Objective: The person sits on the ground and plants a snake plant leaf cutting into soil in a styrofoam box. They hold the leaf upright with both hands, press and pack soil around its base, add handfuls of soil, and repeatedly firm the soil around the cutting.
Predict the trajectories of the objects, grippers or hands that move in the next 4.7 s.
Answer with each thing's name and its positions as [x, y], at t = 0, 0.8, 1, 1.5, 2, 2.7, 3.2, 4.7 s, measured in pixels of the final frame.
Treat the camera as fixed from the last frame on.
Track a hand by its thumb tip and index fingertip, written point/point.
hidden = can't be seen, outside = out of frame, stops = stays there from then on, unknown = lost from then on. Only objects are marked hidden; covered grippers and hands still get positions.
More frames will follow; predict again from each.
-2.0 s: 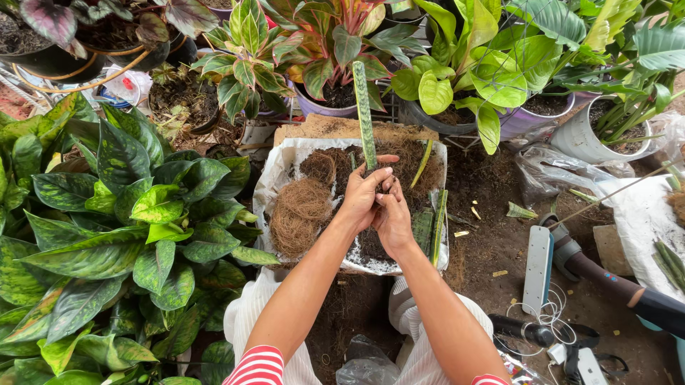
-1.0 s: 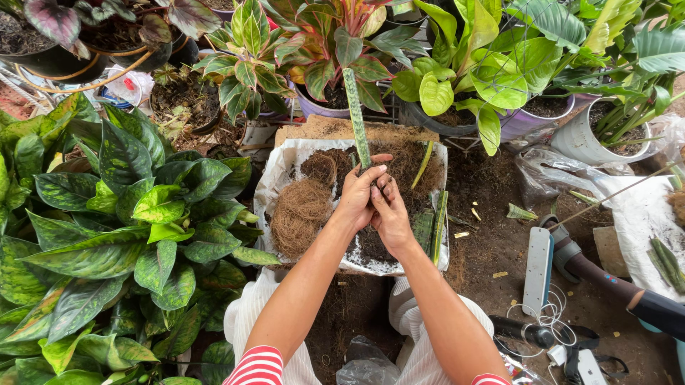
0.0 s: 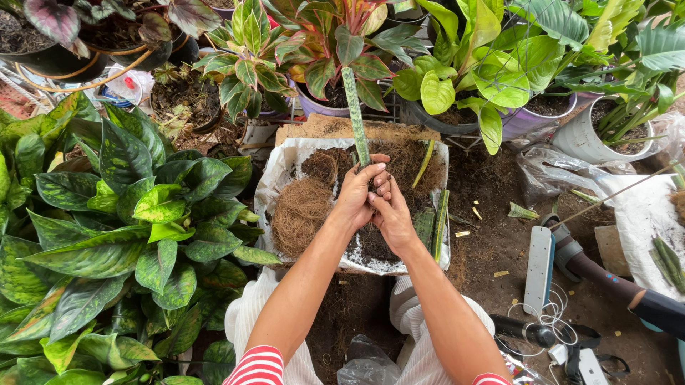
snake plant leaf cutting with soil ball: [358, 126] [362, 128] [361, 128] [360, 127] [359, 128] [375, 124] stops
left hand: [381, 164]/[386, 159] [384, 165]/[391, 156] [383, 166]/[390, 158] [384, 166]/[390, 159] [383, 162]/[386, 159] [390, 165]/[387, 180] stops
right hand: [371, 195]/[375, 179] [370, 193]/[378, 180] [371, 197]/[379, 184] [372, 198]/[380, 186] [379, 192]/[377, 179] [384, 185]/[376, 179] [388, 186]/[382, 167] [381, 187]/[379, 173]

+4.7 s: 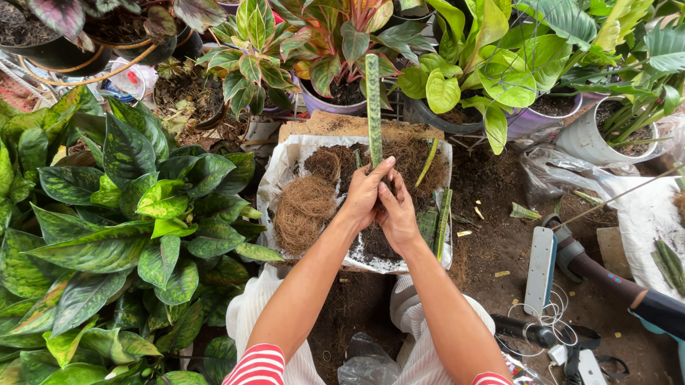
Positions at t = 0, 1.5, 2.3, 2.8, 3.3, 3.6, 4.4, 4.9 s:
snake plant leaf cutting with soil ball: [375, 121] [366, 125] [363, 121] [363, 124] [353, 133] stops
left hand: [390, 159]/[388, 178] [384, 157]/[384, 172] [381, 153]/[381, 170] [380, 155]/[381, 170] [373, 158]/[373, 171] [373, 161]/[371, 173] stops
right hand: [383, 185]/[382, 172] [379, 189]/[377, 175] [375, 191]/[377, 179] [370, 194]/[376, 183] [367, 196]/[375, 168] [367, 199]/[374, 168] stops

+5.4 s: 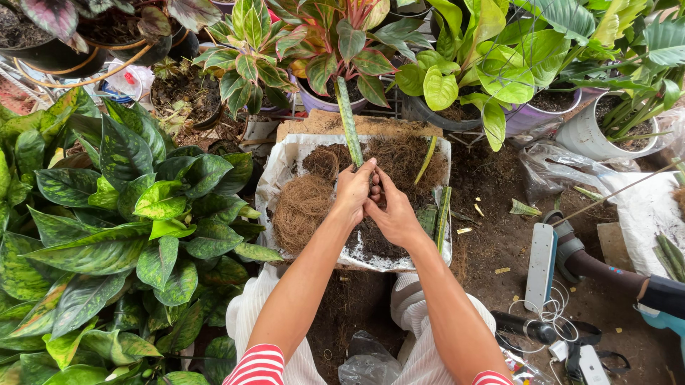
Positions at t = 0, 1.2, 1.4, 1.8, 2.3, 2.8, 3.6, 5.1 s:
snake plant leaf cutting with soil ball: [350, 129] [353, 129] [349, 129] [352, 126] [357, 117] [361, 117] stops
right hand: [364, 202]/[372, 168] [366, 194]/[374, 169] [366, 193]/[374, 170] [365, 198]/[375, 166] [377, 189]/[373, 159] [377, 186]/[377, 162] stops

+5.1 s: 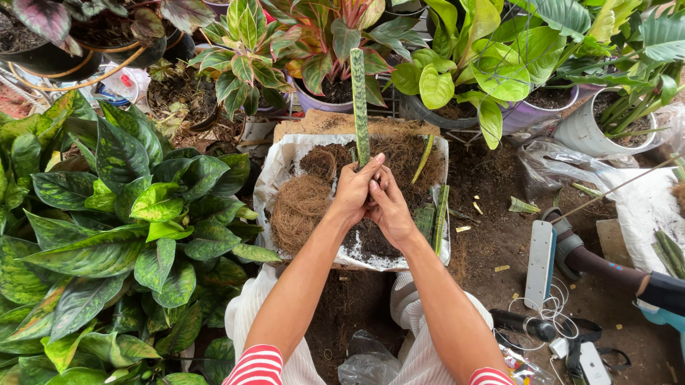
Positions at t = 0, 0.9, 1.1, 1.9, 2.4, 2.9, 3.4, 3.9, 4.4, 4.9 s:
snake plant leaf cutting with soil ball: [361, 118] [371, 117] [370, 118] [373, 118] stops
left hand: [380, 155]/[378, 176] [385, 156]/[389, 179] [386, 155]/[389, 180] [386, 165]/[388, 179] [385, 165]/[388, 178] [380, 164]/[386, 180] [380, 166]/[384, 178] [380, 167]/[380, 176] [379, 172]/[384, 158] [379, 172]/[381, 172]
right hand: [373, 182]/[369, 165] [383, 179]/[373, 170] [384, 182]/[374, 171] [383, 179]/[374, 166] [385, 178]/[375, 165] [383, 177]/[374, 164] [383, 177]/[377, 162] stops

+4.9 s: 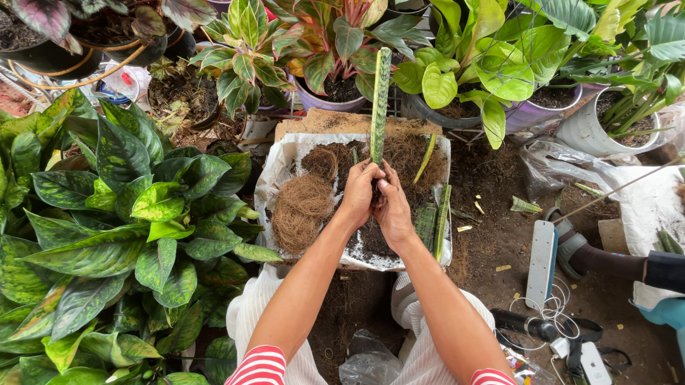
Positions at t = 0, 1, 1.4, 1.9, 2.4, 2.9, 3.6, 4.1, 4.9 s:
snake plant leaf cutting with soil ball: [379, 118] [381, 118] [383, 118] [384, 119] [384, 118] [384, 119] [387, 121] [387, 120] [392, 124]
left hand: [381, 171]/[383, 172] [367, 153]/[384, 167] [364, 148]/[388, 168] [365, 150]/[385, 161] [364, 151]/[386, 161] [364, 149]/[387, 171] [349, 155]/[382, 166] [340, 159]/[379, 164] [352, 161]/[384, 174]
right hand: [383, 181]/[380, 160] [383, 181]/[380, 163] [384, 176]/[380, 161] [384, 177]/[376, 167] [384, 178]/[376, 163] [383, 180]/[382, 164] [380, 173]/[377, 162] [372, 182]/[377, 169] [371, 177]/[364, 173]

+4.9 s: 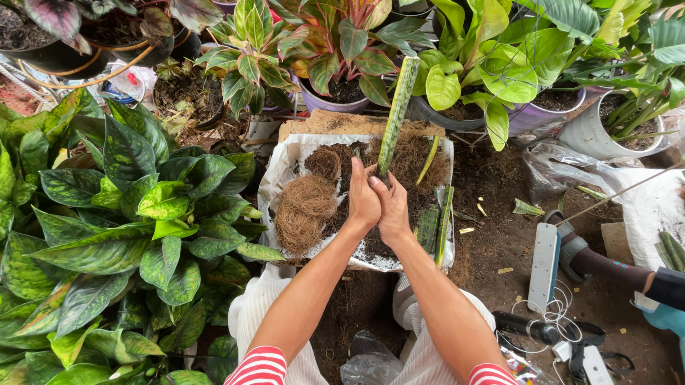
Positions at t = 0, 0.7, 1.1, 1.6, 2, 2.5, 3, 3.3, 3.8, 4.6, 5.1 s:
snake plant leaf cutting with soil ball: [395, 125] [405, 130] [392, 127] [385, 121] [387, 124] [365, 118] [346, 113] [338, 113] [339, 115] stops
left hand: [355, 162]/[387, 175] [362, 163]/[384, 171] [367, 155]/[376, 187] [362, 155]/[387, 176] [360, 157]/[382, 180] [339, 148]/[364, 179] [363, 151]/[362, 167] stops
right hand: [374, 178]/[367, 174] [378, 178]/[372, 173] [393, 175]/[375, 172] [387, 174]/[373, 168] [382, 177]/[366, 168] [371, 199]/[382, 182] [372, 220]/[378, 190] [371, 213]/[381, 187] [362, 238]/[360, 211] [365, 240]/[359, 213] [376, 224]/[367, 214]

